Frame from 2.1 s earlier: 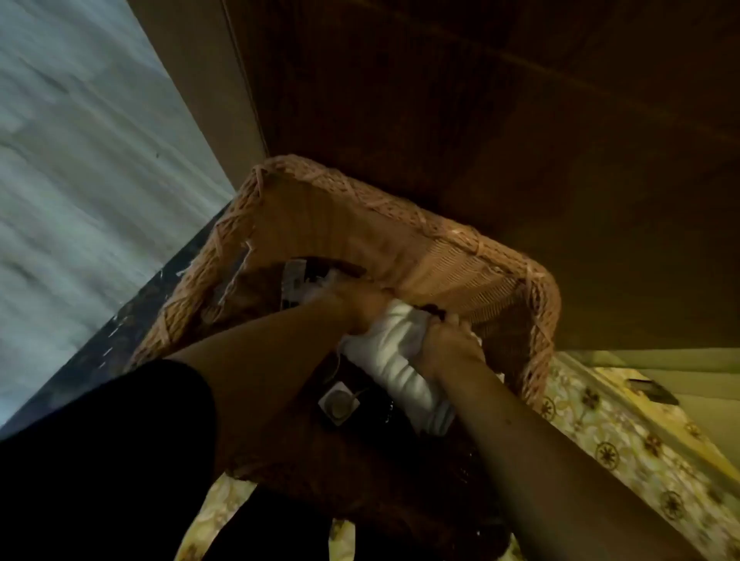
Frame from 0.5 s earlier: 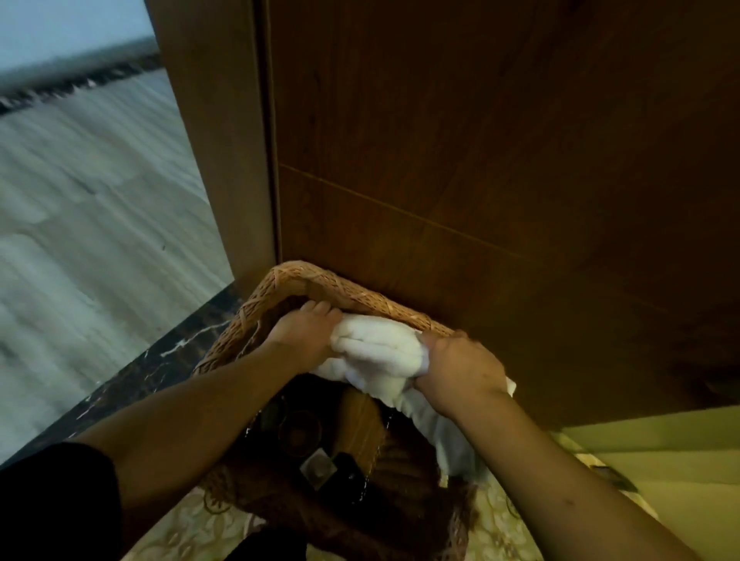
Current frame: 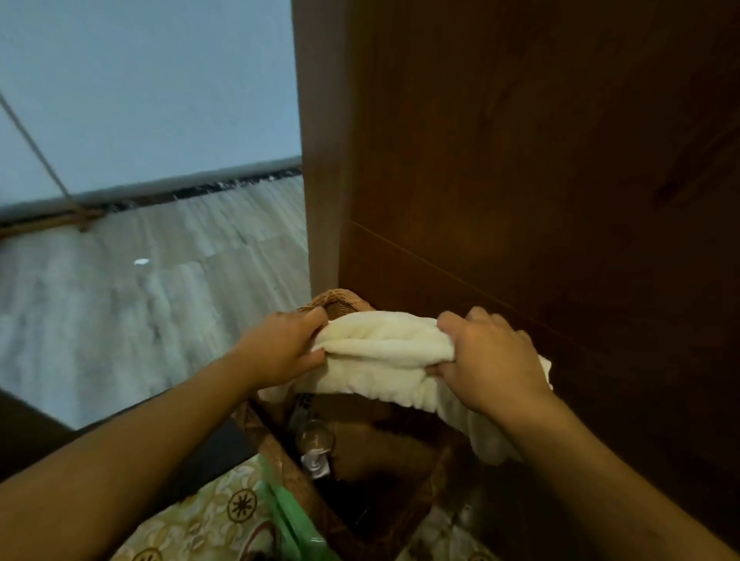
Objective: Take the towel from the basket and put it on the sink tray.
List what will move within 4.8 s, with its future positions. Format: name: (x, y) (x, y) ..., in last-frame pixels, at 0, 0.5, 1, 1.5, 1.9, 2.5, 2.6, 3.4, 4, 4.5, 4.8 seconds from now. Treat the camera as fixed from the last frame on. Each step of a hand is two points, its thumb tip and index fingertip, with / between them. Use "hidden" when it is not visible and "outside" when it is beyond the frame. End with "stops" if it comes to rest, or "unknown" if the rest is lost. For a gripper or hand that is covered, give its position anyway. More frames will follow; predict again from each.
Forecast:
white folded towel: (387, 356) (181, 363) outside outside hidden hidden outside outside outside outside outside
left hand: (332, 352)/(328, 337) outside unknown
right hand: (431, 358)/(432, 322) (128, 391)/(120, 352) unknown

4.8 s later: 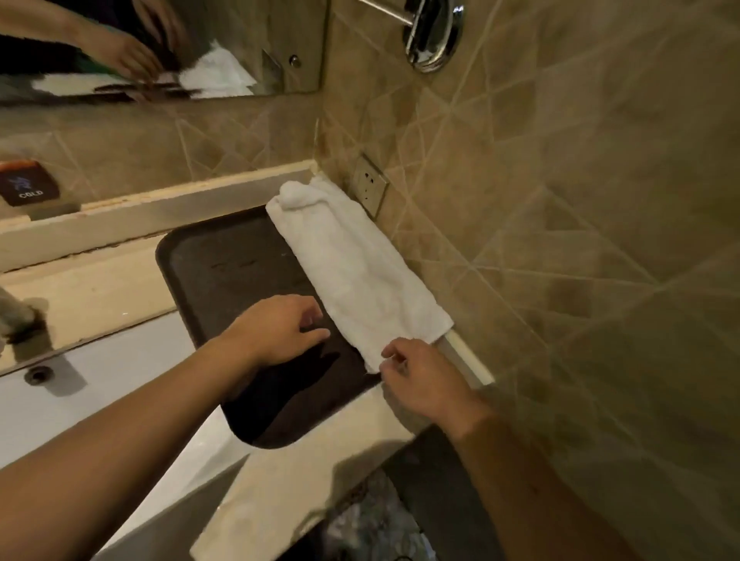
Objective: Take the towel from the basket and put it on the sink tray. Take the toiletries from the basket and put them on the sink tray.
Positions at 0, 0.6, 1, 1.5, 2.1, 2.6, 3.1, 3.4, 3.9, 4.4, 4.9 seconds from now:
left hand: (328, 331)/(319, 319) outside unknown
right hand: (381, 363)/(381, 359) outside unknown

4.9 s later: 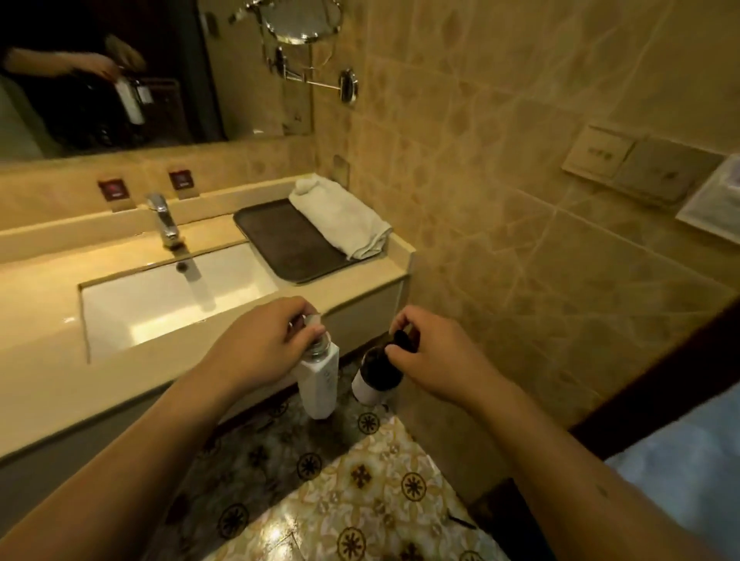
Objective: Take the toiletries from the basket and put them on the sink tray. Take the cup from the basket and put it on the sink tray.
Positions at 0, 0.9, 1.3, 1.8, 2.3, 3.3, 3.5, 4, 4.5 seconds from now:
white pump bottle: (318, 376) (287, 215) (268, 185) (259, 182) (261, 184) (260, 184) (260, 190) stops
dark pump bottle with white label: (377, 374) (328, 228) (303, 211) (278, 202) (273, 204) (276, 211) stops
left hand: (323, 324)/(318, 326) (277, 172)/(272, 175) (263, 146)/(257, 147) (255, 151)/(250, 150) (263, 154)/(258, 158) (264, 180)/(247, 168) (261, 185)/(252, 179) (399, 243)/(398, 240) (731, 528)/(734, 517)
right hand: (386, 344)/(391, 335) (321, 206)/(322, 197) (300, 188)/(299, 183) (275, 185)/(275, 181) (268, 184)/(269, 179) (283, 207)/(291, 196) (298, 204)/(302, 199) (422, 248)/(428, 251) outside

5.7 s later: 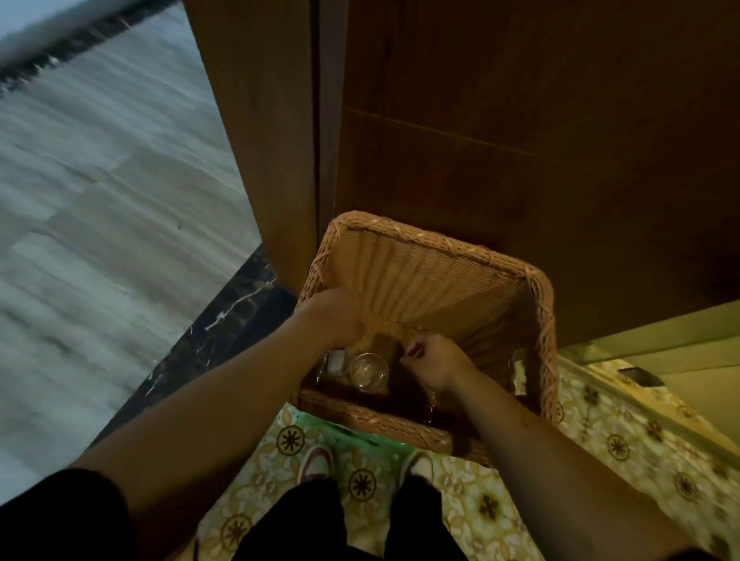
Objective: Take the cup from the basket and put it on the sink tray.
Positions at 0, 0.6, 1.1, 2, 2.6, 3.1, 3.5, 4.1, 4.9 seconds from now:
clear plastic cup with toothbrush packet: (335, 365) (348, 354) (355, 348) (321, 443) hidden hidden hidden hidden hidden
empty clear plastic cup: (369, 372) (370, 374) (388, 365) (419, 395) hidden hidden hidden hidden hidden
right hand: (401, 360)/(403, 362) (383, 366)/(386, 364) (403, 350)/(401, 348) (431, 356)/(458, 370) unknown

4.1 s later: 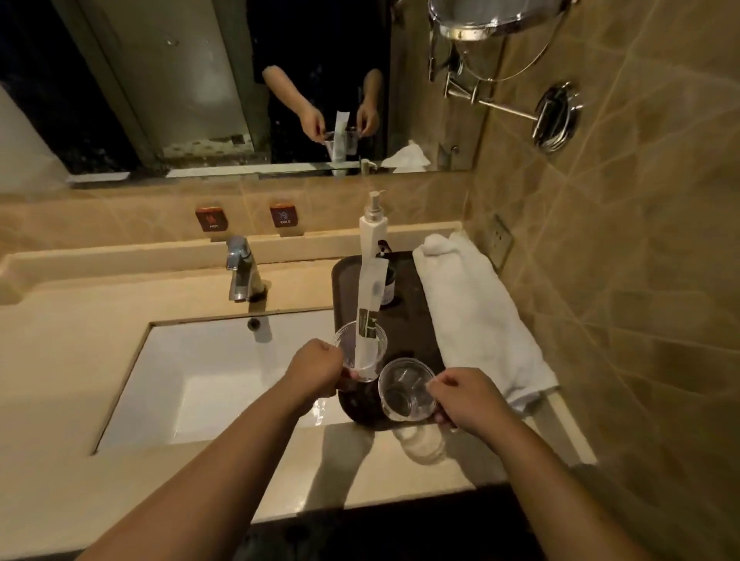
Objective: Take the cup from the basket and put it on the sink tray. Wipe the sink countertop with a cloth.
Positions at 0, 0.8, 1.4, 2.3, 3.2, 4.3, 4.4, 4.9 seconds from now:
clear plastic cup with toothbrush packet: (361, 350) (384, 311) (386, 307) (389, 305) (371, 312) hidden hidden hidden
empty clear plastic cup: (408, 391) (403, 372) (400, 365) (391, 361) (386, 359) hidden hidden hidden
left hand: (335, 350)/(345, 366) (379, 333)/(386, 337) (382, 315)/(363, 317) (408, 320)/(374, 294) (194, 414)/(182, 407) outside outside outside
right hand: (433, 383)/(428, 396) (424, 371)/(422, 381) (414, 355)/(420, 357) (375, 385)/(404, 341) (271, 354)/(278, 339) outside outside outside

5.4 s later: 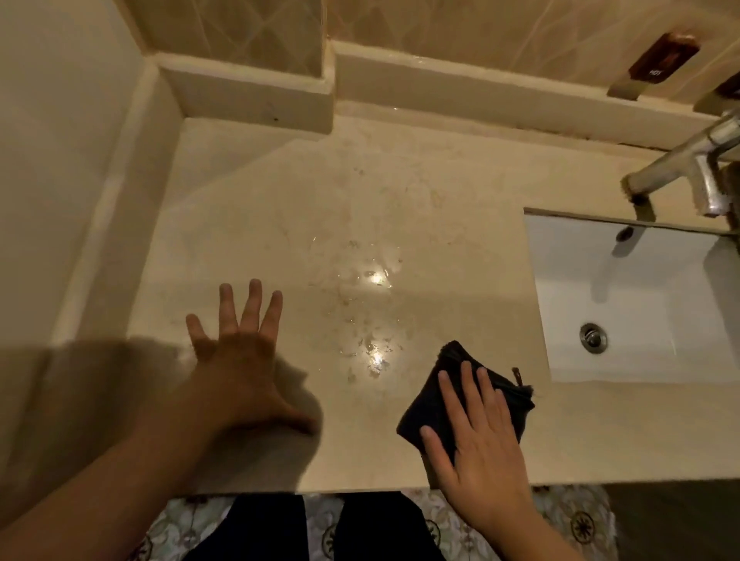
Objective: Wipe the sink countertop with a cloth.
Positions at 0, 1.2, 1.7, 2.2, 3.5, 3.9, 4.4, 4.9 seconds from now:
dark navy cloth: (465, 399) (489, 314) (323, 282) (375, 203) (430, 196) (392, 260) (354, 272) (362, 308)
left hand: (322, 424)/(272, 286) (312, 394)/(284, 253) (315, 387)/(277, 251) (329, 343)/(264, 243) (306, 346)/(256, 219) unknown
right hand: (428, 426)/(446, 373) (477, 337)/(490, 301) (335, 345)/(336, 299) (369, 232)/(373, 199) (425, 217)/(431, 191) (395, 289)/(406, 254) (341, 309)/(333, 274) (401, 262)/(384, 260)

